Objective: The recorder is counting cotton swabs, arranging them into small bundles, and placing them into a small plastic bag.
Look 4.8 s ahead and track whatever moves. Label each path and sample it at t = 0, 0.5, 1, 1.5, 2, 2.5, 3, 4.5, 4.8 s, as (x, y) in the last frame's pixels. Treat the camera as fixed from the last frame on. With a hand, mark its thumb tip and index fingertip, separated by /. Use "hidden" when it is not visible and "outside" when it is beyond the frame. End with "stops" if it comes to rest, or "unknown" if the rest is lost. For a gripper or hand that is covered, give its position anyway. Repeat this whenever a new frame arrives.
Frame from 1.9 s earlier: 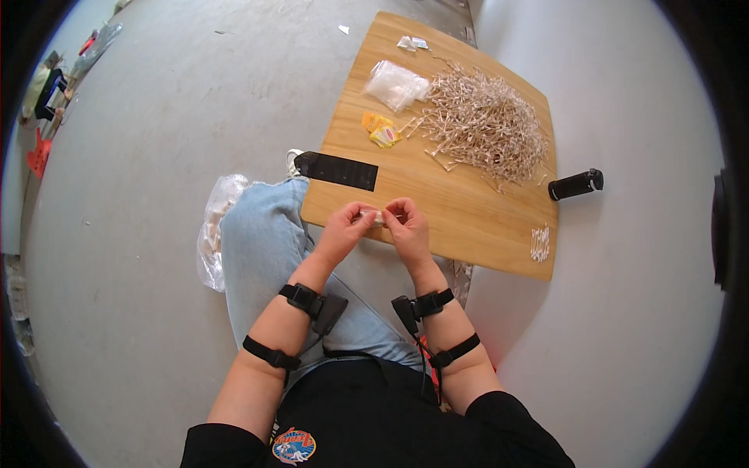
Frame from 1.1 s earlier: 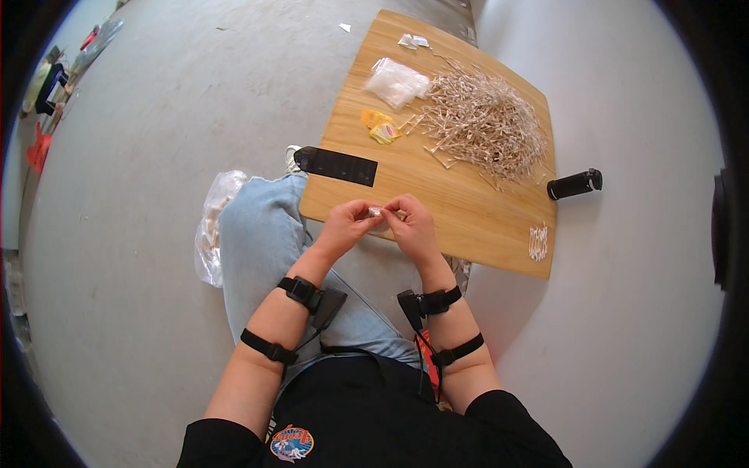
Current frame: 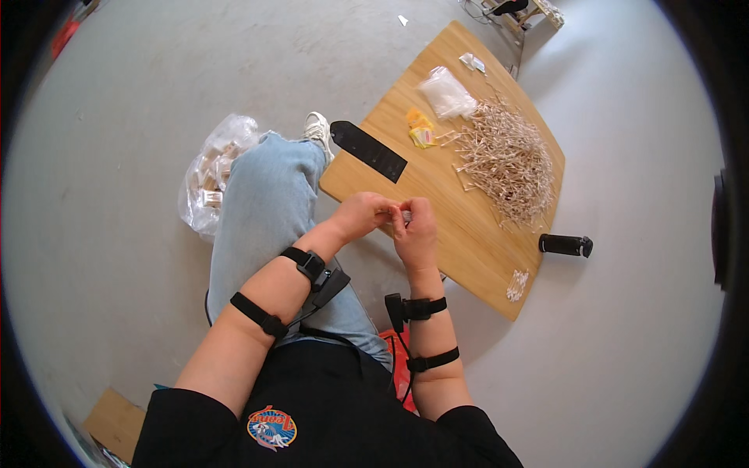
small clear plastic bag: (401, 218) (396, 223) (394, 233) (384, 220) (382, 221) (388, 219) (388, 218) (396, 213) (395, 222)
bundle of cotton swabs: (401, 218) (396, 223) (394, 233) (384, 220) (382, 221) (388, 219) (388, 218) (396, 213) (395, 220)
left hand: (393, 216)/(398, 208) (379, 226)/(383, 216) (387, 242)/(391, 236) (389, 200)/(388, 202) (389, 211)/(388, 210) (395, 218)/(391, 213) (391, 213)/(390, 208) (392, 209)/(389, 187) (395, 215)/(394, 193)
right hand: (393, 208)/(405, 208) (414, 215)/(413, 216) (418, 218)/(415, 220) (406, 215)/(403, 217) (392, 214)/(395, 214) (403, 221)/(406, 222) (397, 218)/(401, 218) (402, 227)/(399, 224) (401, 231)/(391, 223)

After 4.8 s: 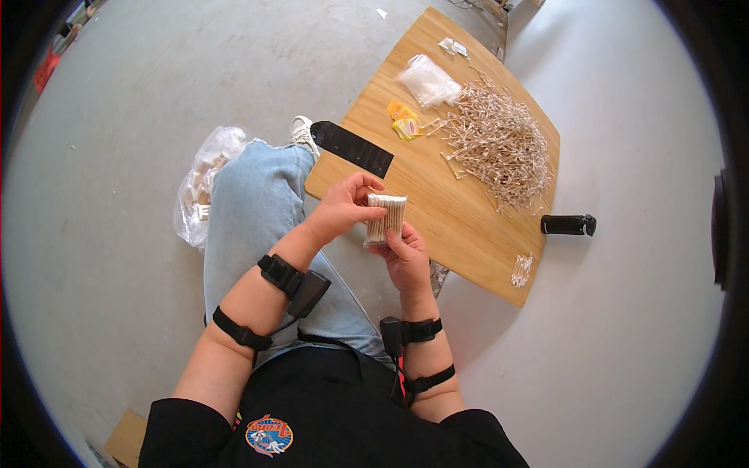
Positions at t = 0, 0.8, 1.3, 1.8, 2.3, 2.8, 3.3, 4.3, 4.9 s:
small clear plastic bag: (385, 220) (380, 224) (380, 229) (383, 227) (385, 223) (383, 231) (386, 237) (383, 228) (383, 222)
bundle of cotton swabs: (385, 218) (380, 221) (380, 225) (383, 225) (386, 222) (383, 230) (386, 236) (383, 227) (383, 221)
left hand: (384, 212)/(381, 189) (387, 213)/(381, 206) (382, 211)/(381, 208) (383, 212)/(384, 201) (380, 216)/(380, 199) (377, 219)/(375, 203) (380, 221)/(370, 202) (381, 212)/(382, 206) (382, 218)/(382, 197)
right hand: (392, 228)/(382, 221) (383, 221)/(382, 213) (387, 223)/(382, 211) (386, 220)/(388, 213) (384, 225)/(395, 222) (384, 223)/(394, 212) (393, 227)/(401, 211) (388, 224)/(389, 214) (387, 239)/(386, 223)

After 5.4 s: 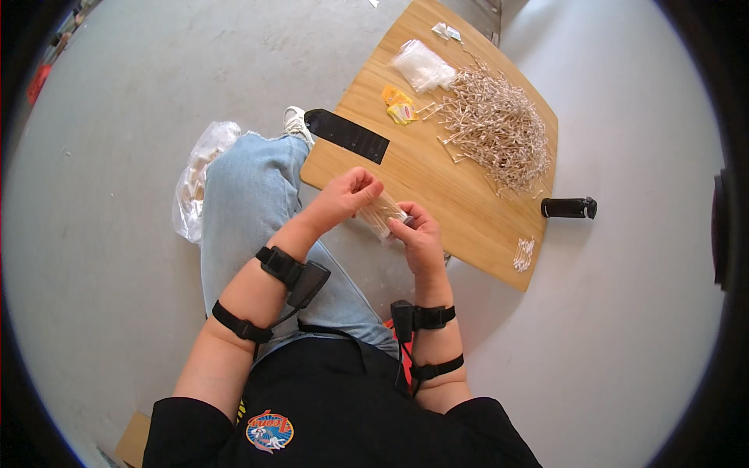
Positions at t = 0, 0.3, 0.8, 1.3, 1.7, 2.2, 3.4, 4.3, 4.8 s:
small clear plastic bag: (382, 213) (376, 210) (391, 197) (429, 173) (423, 168) (473, 196) (448, 163) (394, 165) (367, 217)
bundle of cotton swabs: (382, 213) (376, 210) (391, 197) (429, 173) (423, 168) (473, 196) (448, 163) (394, 165) (367, 217)
small label card with white back: hidden hidden hidden hidden hidden (480, 196) hidden (404, 164) hidden
left hand: (382, 187)/(378, 190) (382, 182)/(365, 190) (336, 153)/(349, 178) (359, 193)/(354, 188) (352, 194)/(348, 189) (351, 191)/(347, 190) (354, 194)/(351, 193) (360, 193)/(356, 192) (388, 229)/(383, 240)
right hand: (389, 218)/(391, 205) (397, 198)/(387, 202) (421, 193)/(406, 201) (386, 256)/(383, 259) (404, 179)/(421, 156) (488, 206)/(496, 190) (459, 173)/(470, 165) (423, 173)/(424, 178) (398, 241)/(405, 236)

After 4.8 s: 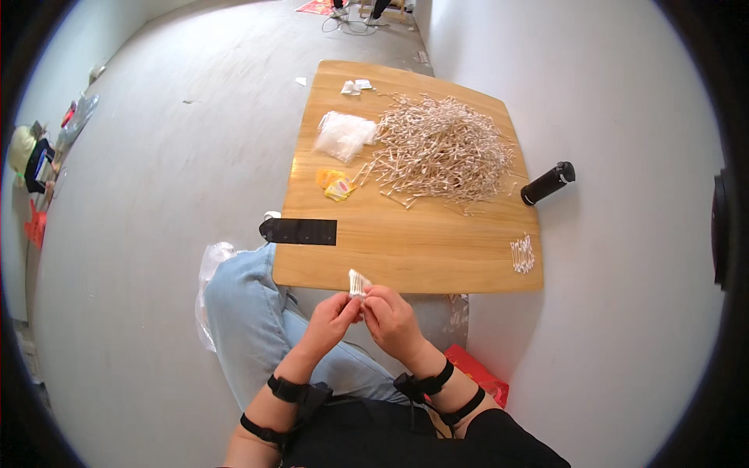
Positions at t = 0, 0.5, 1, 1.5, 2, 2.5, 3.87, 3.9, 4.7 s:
small clear plastic bag: (358, 287) (348, 325) (348, 325) (348, 325) hidden hidden hidden hidden hidden
bundle of cotton swabs: (358, 287) (348, 325) (348, 325) (348, 325) hidden hidden hidden hidden hidden
left hand: (357, 299)/(360, 309) (310, 272)/(321, 282) (223, 291)/(219, 286) (220, 323)/(211, 308) (239, 324)/(238, 312) (233, 332)/(234, 324) (234, 330)/(235, 325) (234, 330)/(235, 325) (248, 315)/(250, 307)
right hand: (366, 307)/(368, 302) (427, 278)/(424, 282) (395, 319)/(399, 318) (387, 319)/(389, 319) (356, 305)/(356, 298) (352, 334)/(354, 327) (352, 335)/(356, 326) (352, 334)/(356, 325) (341, 318)/(345, 310)

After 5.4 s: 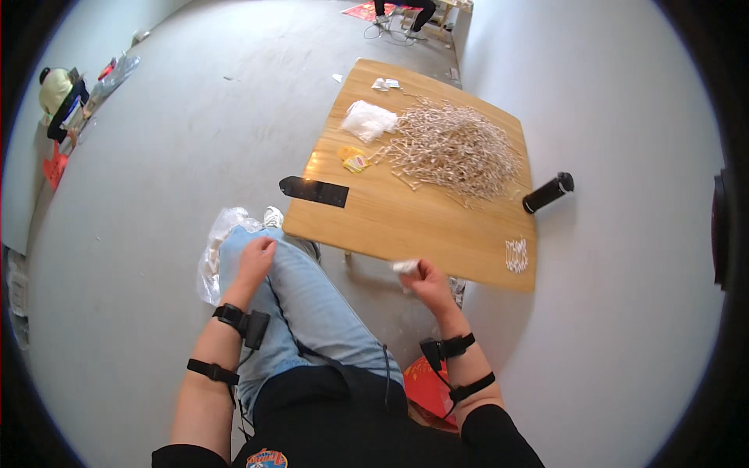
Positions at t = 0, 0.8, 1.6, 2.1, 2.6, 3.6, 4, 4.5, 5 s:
small clear plastic bag: (406, 271) (402, 302) (380, 207) (385, 204) (380, 220) (358, 221) (362, 218) (356, 212) (353, 208)
bundle of cotton swabs: (406, 271) (400, 298) (380, 211) (384, 208) (380, 224) (365, 226) (372, 226) (392, 222) (419, 207)
left hand: (274, 243)/(273, 243) (390, 282)/(391, 290) (383, 239)/(374, 241) (395, 229)/(391, 229) (365, 213)/(360, 225) (351, 211)/(354, 224) (360, 220)/(355, 228) (346, 217)/(340, 219) (344, 217)/(336, 197)
right hand: (402, 277)/(402, 267) (411, 295)/(410, 285) (386, 243)/(388, 238) (400, 225)/(399, 222) (395, 230)/(389, 230) (387, 220)/(378, 227) (391, 218)/(383, 224) (409, 213)/(405, 219) (450, 210)/(459, 209)

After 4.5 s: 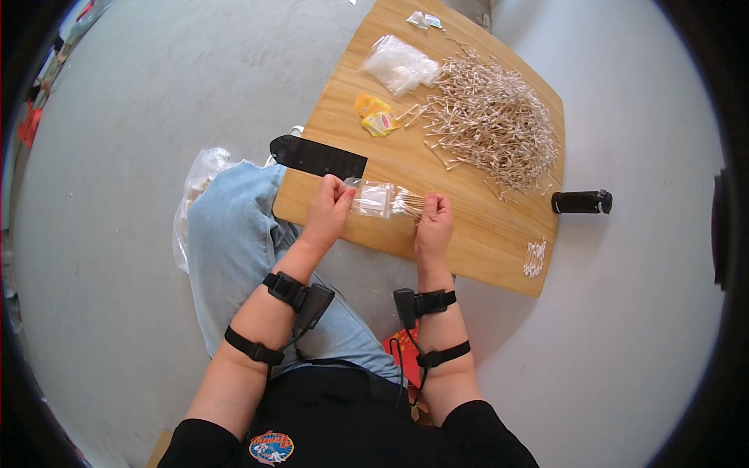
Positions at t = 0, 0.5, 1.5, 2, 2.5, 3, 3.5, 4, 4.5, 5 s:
small clear plastic bag: (370, 198) (367, 197) (366, 167) (343, 193) (330, 208) (298, 177) (281, 151) (276, 143) (287, 149) (291, 152)
bundle of cotton swabs: (411, 205) (448, 190) stops
small label card with white back: (373, 199) (379, 200) (392, 170) (398, 165) (398, 165) (398, 165) (398, 165) (395, 162) (414, 142) (412, 142)
left hand: (351, 190)/(343, 191) (349, 192)/(341, 168) (344, 166)/(342, 168) (323, 187)/(324, 188) (320, 215)/(317, 169) (301, 187)/(302, 157) (265, 156)/(280, 138) (300, 168)/(324, 139) (309, 172)/(328, 148) (364, 205)/(377, 189)
right hand: (431, 193)/(424, 197) (479, 197)/(489, 196) (379, 195)/(383, 177) (380, 189)/(377, 184) (352, 221)/(344, 202) (343, 193)/(340, 181) (384, 195)/(381, 185) (379, 187)/(388, 165) (399, 162)/(415, 139) (423, 220)/(426, 216)

